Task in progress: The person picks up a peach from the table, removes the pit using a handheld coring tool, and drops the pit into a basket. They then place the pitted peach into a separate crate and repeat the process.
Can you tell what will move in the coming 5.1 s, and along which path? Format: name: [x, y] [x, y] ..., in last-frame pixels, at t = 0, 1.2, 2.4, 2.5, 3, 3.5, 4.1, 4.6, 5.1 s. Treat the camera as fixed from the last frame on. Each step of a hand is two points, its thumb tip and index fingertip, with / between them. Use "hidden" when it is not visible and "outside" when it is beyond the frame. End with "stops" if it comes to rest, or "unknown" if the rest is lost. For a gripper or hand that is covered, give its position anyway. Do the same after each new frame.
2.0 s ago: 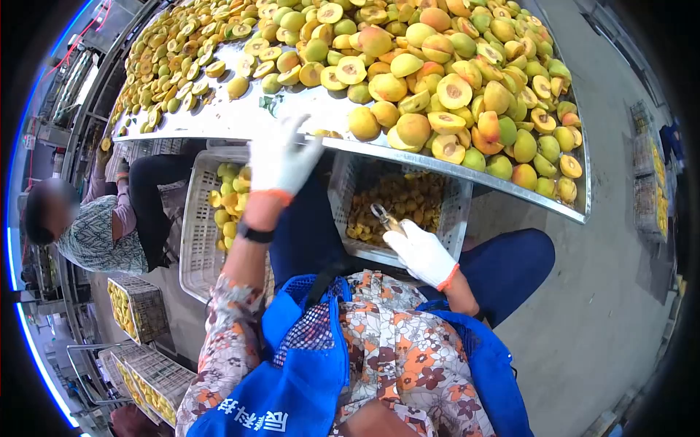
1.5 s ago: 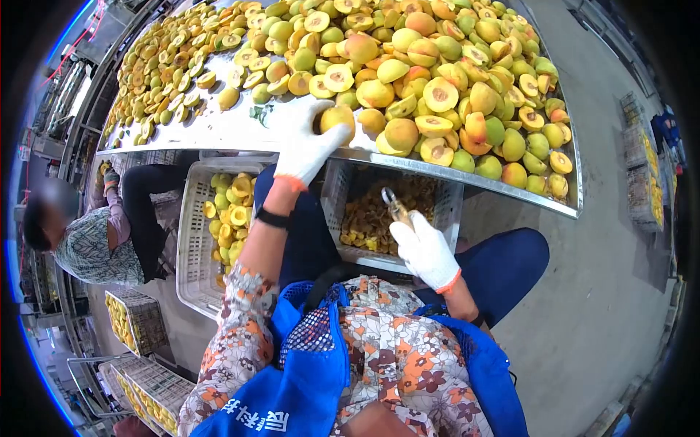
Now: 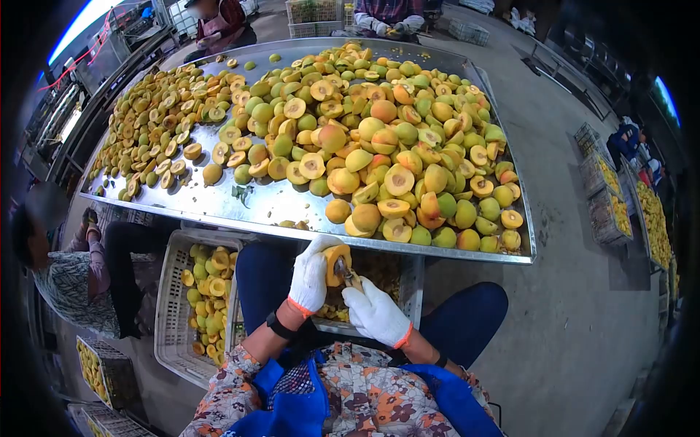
wooden-handled coring tool: [350, 277] [357, 271] [342, 275] [340, 276] [338, 288] [335, 289] [311, 293] [338, 278] [342, 292]
orange-yellow peach half: [336, 264] [331, 257] [326, 256] [325, 257] [326, 268] [324, 272] [305, 276] [235, 242] hidden
left hand: [325, 249]/[343, 248] [332, 279]/[323, 227] [326, 256]/[328, 240] [326, 257]/[328, 242] [332, 267]/[330, 251] [328, 267]/[330, 252] [295, 262]/[316, 263] [221, 232]/[230, 223] [297, 194]/[292, 169]
right hand: [347, 292]/[347, 293] [350, 290]/[363, 277] [339, 288]/[336, 292] [339, 289]/[335, 296] [335, 299]/[333, 306] [335, 296]/[332, 311] [322, 293]/[313, 318] [343, 290]/[343, 299] [342, 305]/[353, 306]

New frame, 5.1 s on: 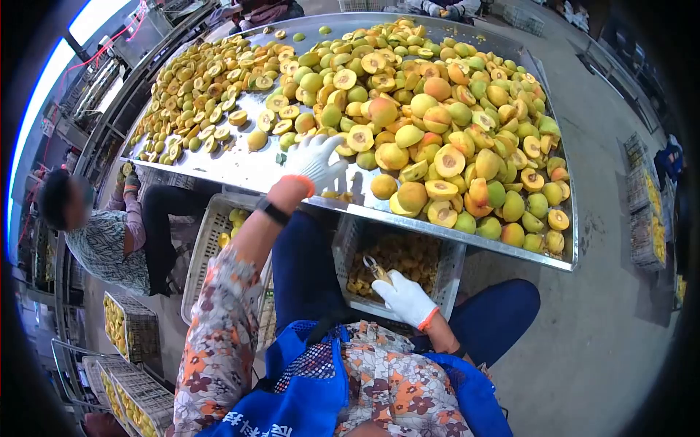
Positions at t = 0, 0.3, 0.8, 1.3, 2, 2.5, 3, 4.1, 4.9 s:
wooden-handled coring tool: [377, 271] [388, 271] [401, 212] [320, 234] [338, 240] [328, 256] [319, 273] [323, 228] [318, 235]
large yellow peach half: [360, 138] [361, 133] [349, 129] [324, 139] [327, 146] [327, 139] hidden hidden [403, 172]
left hand: [342, 165]/[339, 140] [361, 139]/[364, 121] [353, 128]/[338, 118] [317, 136]/[305, 135] [316, 143]/[317, 139] [319, 138]/[309, 140] [367, 161]/[355, 147] [408, 194]/[413, 191] [398, 186]/[407, 178]
right hand: [376, 285]/[387, 286] [385, 286]/[394, 286] [379, 235]/[389, 230] [301, 257]/[320, 234] [322, 262]/[332, 249] [309, 279]/[331, 250] [307, 287]/[320, 262] [315, 258]/[339, 225] [319, 259]/[334, 231]

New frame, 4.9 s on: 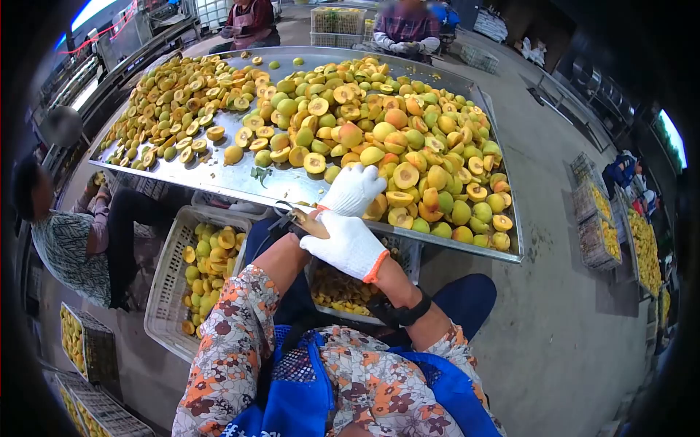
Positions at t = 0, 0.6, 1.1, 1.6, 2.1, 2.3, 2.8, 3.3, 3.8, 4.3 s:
wooden-handled coring tool: [305, 222] [302, 238] [294, 251] [343, 232] hidden hidden hidden hidden [349, 246] [357, 253]
large yellow peach half: [370, 180] [358, 180] [343, 174] [306, 147] [327, 142] [345, 152] [295, 135] [325, 183] [338, 233] [339, 224]
left hand: [366, 192]/[373, 185] [357, 177]/[346, 174] [339, 169]/[328, 166] [294, 147]/[298, 140] [307, 141]/[325, 131] [321, 147]/[343, 140] [281, 138]/[288, 126] [312, 169]/[314, 161] [322, 211]/[340, 215] [345, 219]/[343, 214]
right hand: [307, 241]/[318, 221] [314, 255]/[325, 244] [306, 265]/[316, 251] [328, 248]/[328, 246] [312, 258]/[308, 251] [308, 275]/[301, 259] [297, 278]/[286, 258] [323, 262]/[318, 255] [345, 263]/[355, 255] [346, 263]/[356, 252]

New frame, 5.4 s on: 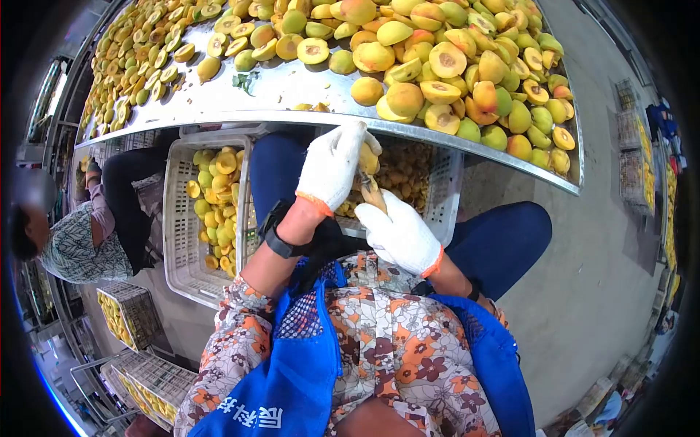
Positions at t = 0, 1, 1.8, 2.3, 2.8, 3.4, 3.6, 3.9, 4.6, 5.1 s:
wooden-handled coring tool: [370, 190] [360, 201] [394, 195] [384, 172] [381, 179] [386, 189] [386, 191] [383, 197] [352, 221] [412, 211]
large yellow peach half: [366, 160] [254, 164] hidden hidden hidden hidden hidden hidden hidden hidden
small orange peach half: [366, 91] [366, 91] [356, 78] [362, 150] [372, 150] [385, 157] [385, 158] [389, 171] [328, 185] hidden
left hand: [355, 126]/[370, 149] [239, 133]/[261, 150] [369, 90]/[352, 70] [345, 136]/[376, 126] [360, 129]/[378, 137] [381, 128]/[390, 142] [382, 131]/[391, 153] [387, 139]/[402, 163] [304, 154]/[338, 160] [256, 132]/[235, 121]
right hand: [361, 211]/[361, 212] [369, 225]/[369, 240] [390, 218]/[396, 214] [373, 197]/[390, 183] [373, 201]/[386, 189] [375, 206]/[386, 194] [379, 214]/[377, 208] [388, 216]/[378, 223] [361, 243]/[361, 255] [408, 231]/[414, 232]

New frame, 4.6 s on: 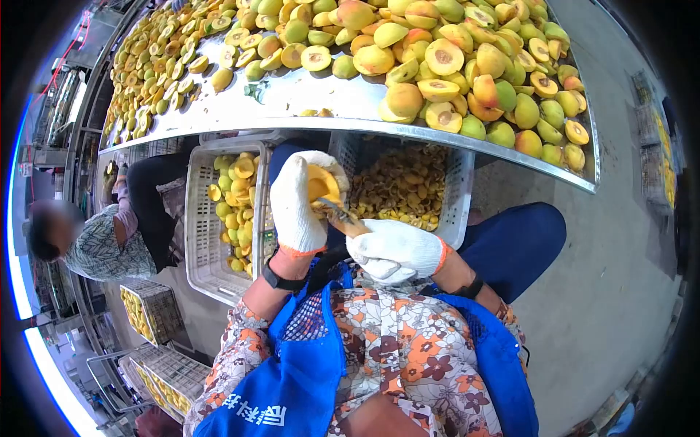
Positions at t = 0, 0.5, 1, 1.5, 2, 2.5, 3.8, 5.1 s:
wooden-handled coring tool: [345, 221] [414, 211] [424, 188] [402, 171] [397, 179] [404, 185] [368, 186] [412, 194]
red-blushed yellow peach half: [404, 99] [404, 99] [380, 92] [380, 147] [385, 155] [388, 150] [373, 168] hidden
left hand: [294, 158]/[329, 162] [262, 138]/[242, 129] [386, 96]/[370, 76] [345, 126]/[374, 119] [370, 143]/[382, 130] [401, 156]/[390, 128] [366, 139]/[385, 158] [403, 116]/[386, 97]
right hand: [353, 242]/[354, 254] [409, 232]/[418, 233] [416, 213]/[428, 209] [390, 193]/[408, 181] [387, 202]/[403, 191] [393, 205]/[390, 204] [371, 198]/[364, 217] [406, 218]/[409, 207]

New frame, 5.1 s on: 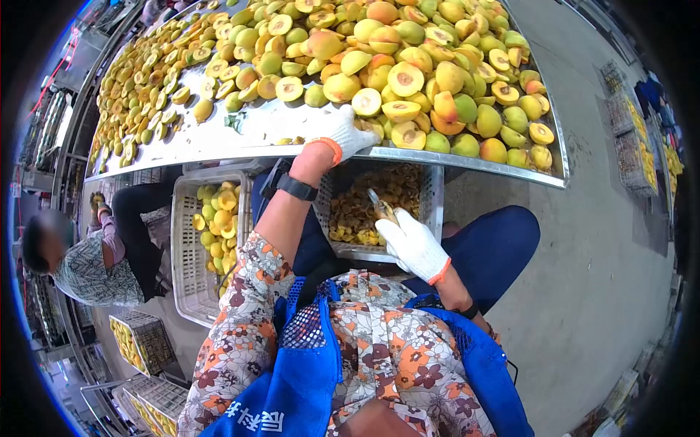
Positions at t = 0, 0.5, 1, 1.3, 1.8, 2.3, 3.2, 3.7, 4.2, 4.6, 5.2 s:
wooden-handled coring tool: [383, 210] [375, 176] [362, 189] [363, 203] [369, 202] [371, 210] [357, 211] [344, 208] [323, 210] [352, 224] [373, 208]
yellow peach half: [369, 131] [343, 163] [345, 179] [349, 187] [361, 184] [365, 188] [353, 188] [343, 185] [323, 188] hidden hidden
yellow-green peach half: [366, 102] [366, 102] [366, 102] [366, 102] [366, 102] [366, 102] [366, 102] [366, 102] [366, 102] [366, 102] [338, 126]
left hand: [371, 138]/[354, 122] [352, 157]/[347, 140] [326, 157]/[340, 154] [343, 168]/[350, 158] [355, 162]/[369, 168] [362, 170]/[369, 177] [348, 172]/[361, 172] [336, 172]/[349, 168] [296, 167]/[325, 165] [232, 169]/[217, 161] [350, 132]/[341, 118]
right hand: [379, 233]/[381, 223] [366, 197]/[380, 185] [356, 211]/[375, 201] [357, 221]/[374, 212] [359, 225]/[370, 215] [366, 227]/[366, 224] [360, 220]/[358, 236] [350, 218]/[345, 237] [336, 220]/[330, 246] [355, 239]/[364, 243] [370, 227]/[377, 223]

